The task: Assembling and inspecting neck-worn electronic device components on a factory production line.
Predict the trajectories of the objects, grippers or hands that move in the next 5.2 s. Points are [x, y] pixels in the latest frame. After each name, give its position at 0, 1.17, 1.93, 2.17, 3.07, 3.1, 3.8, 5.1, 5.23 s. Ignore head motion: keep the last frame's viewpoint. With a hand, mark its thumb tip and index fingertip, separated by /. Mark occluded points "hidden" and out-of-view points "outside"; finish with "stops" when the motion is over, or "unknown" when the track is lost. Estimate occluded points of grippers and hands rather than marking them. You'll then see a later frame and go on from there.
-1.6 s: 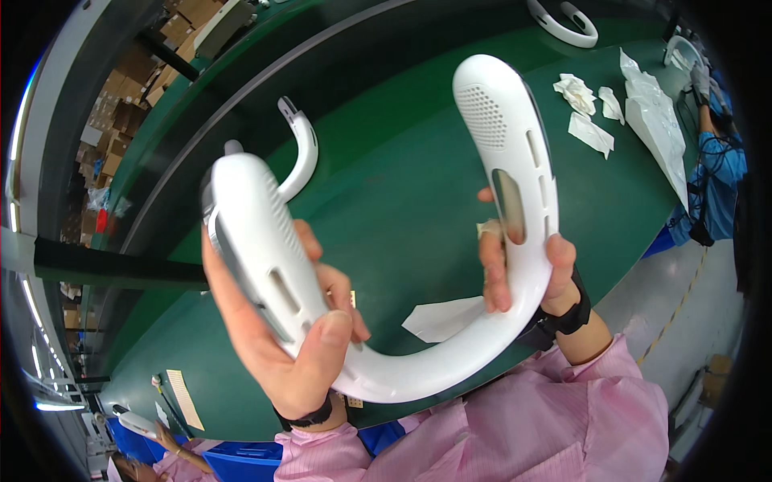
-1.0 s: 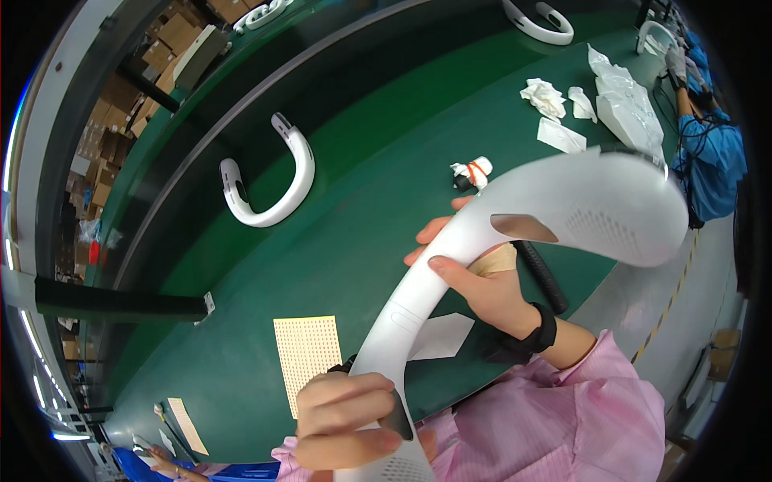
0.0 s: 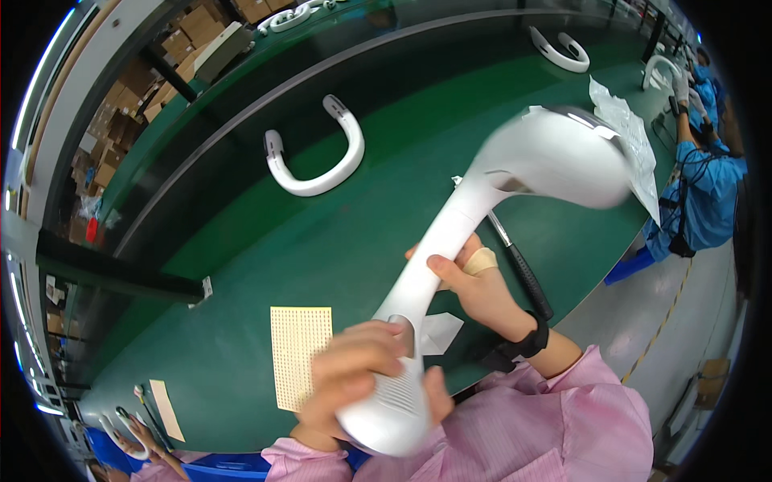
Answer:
white U-shaped neck fan: [440, 247] [405, 401] [409, 398] [409, 400] [428, 384] [438, 367] [369, 356] [420, 473] [424, 471]
hammer with cloth-wrapped head: [507, 243] [491, 332] [487, 336] [484, 334] [534, 329] [553, 315] [478, 264] stops
left hand: [451, 381]/[396, 395] [388, 407]/[363, 405] [393, 402]/[368, 399] [396, 402]/[370, 401] [386, 371]/[339, 374] [379, 369]/[332, 369] [293, 359]/[311, 325] [254, 424]/[314, 431] [248, 426]/[307, 434]
right hand: [435, 267]/[433, 241] [525, 366]/[507, 339] [533, 359]/[505, 338] [533, 360]/[509, 337] [566, 358]/[558, 328] [569, 355]/[563, 323] [463, 379]/[449, 353] [520, 336]/[503, 289] [499, 347]/[439, 333]

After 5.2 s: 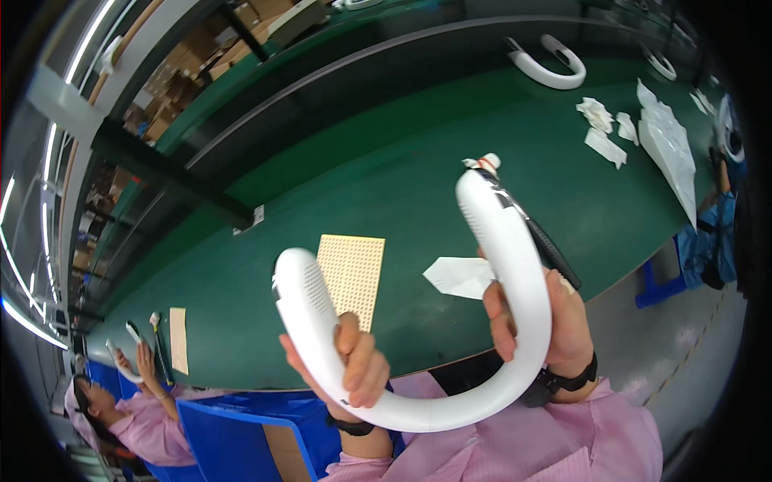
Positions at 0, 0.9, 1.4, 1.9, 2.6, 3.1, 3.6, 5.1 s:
white U-shaped neck fan: [456, 410] [443, 402] [444, 392] [419, 350] [426, 405] [422, 400] [450, 174] hidden
left hand: [272, 334]/[335, 350] [282, 321]/[326, 328] [284, 313]/[325, 316] [281, 344]/[343, 268] [279, 314]/[320, 285] [301, 325]/[317, 289] [401, 387]/[397, 337] outside
right hand: [552, 267]/[493, 255] [515, 332]/[449, 286] [502, 384]/[463, 340] [423, 387]/[411, 347] [490, 364]/[473, 357] [480, 379]/[472, 371] [486, 164]/[463, 162] unknown

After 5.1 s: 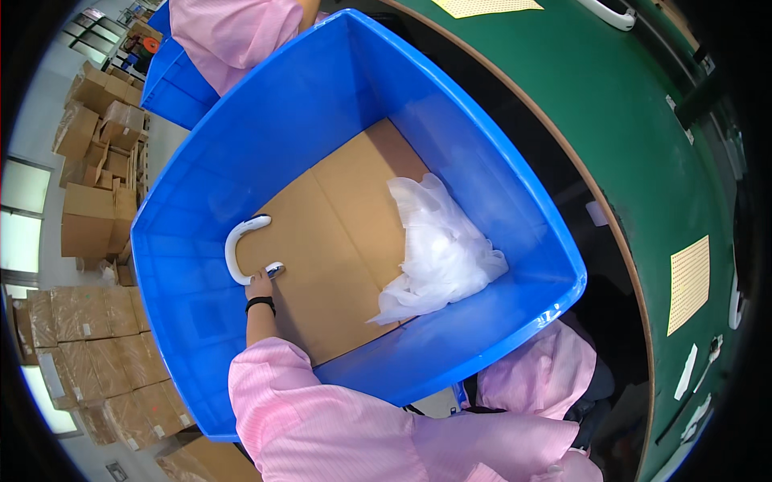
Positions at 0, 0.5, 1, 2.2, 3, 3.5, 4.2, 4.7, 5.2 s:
white U-shaped neck fan: [233, 251] [255, 255] [384, 359] hidden [689, 414] [689, 412] hidden hidden hidden
left hand: [265, 278]/[263, 271] [277, 245]/[272, 242] [52, 189]/[107, 193] unknown

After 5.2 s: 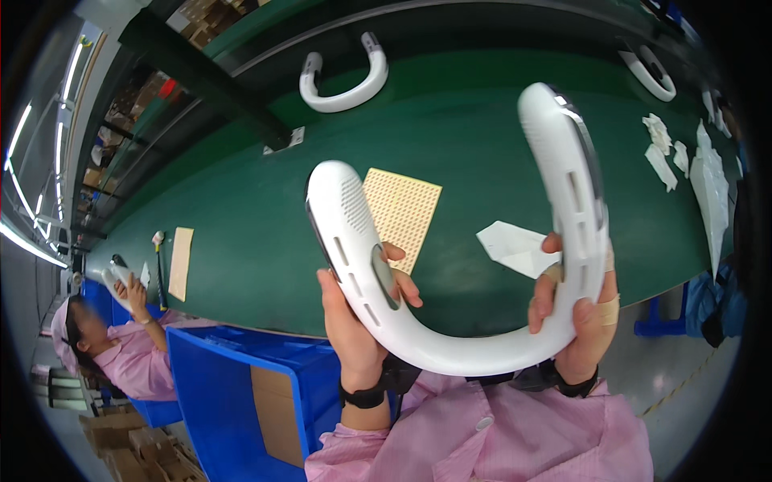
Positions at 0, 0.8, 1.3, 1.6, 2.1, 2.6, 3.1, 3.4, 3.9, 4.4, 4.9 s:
white U-shaped neck fan: [476, 355] [438, 332] [403, 239] [401, 234] [405, 237] [399, 239] [423, 235] [424, 231] [479, 266] [443, 380] [504, 440]
left hand: [326, 269]/[370, 229] [424, 208]/[416, 161] [494, 298]/[498, 263] [494, 314]/[496, 283] [490, 318]/[494, 284] [486, 322]/[480, 310] [487, 314]/[485, 291] [497, 306]/[500, 276] [475, 285]/[472, 253] [296, 285]/[371, 272] [364, 294]/[388, 287]
right hand: [590, 293]/[572, 217] [538, 304]/[541, 251] [529, 295]/[521, 272] [520, 303]/[511, 279] [524, 307]/[512, 286] [522, 304]/[514, 295] [531, 301]/[520, 270] [523, 301]/[513, 272] [539, 280]/[546, 190] [513, 288]/[540, 210] [519, 399]/[516, 345]

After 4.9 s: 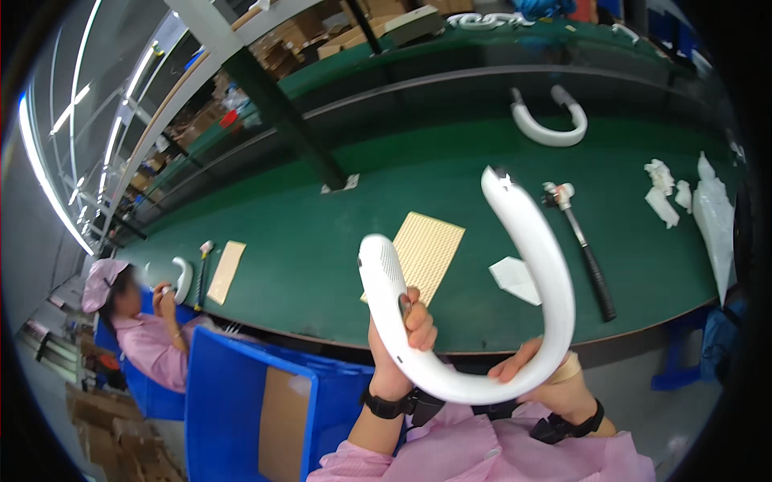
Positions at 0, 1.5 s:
white U-shaped neck fan: [489, 388] [471, 118]
left hand: [392, 298]/[411, 294] [366, 438]/[389, 443]
right hand: [513, 400]/[511, 346] [479, 288]/[467, 276]

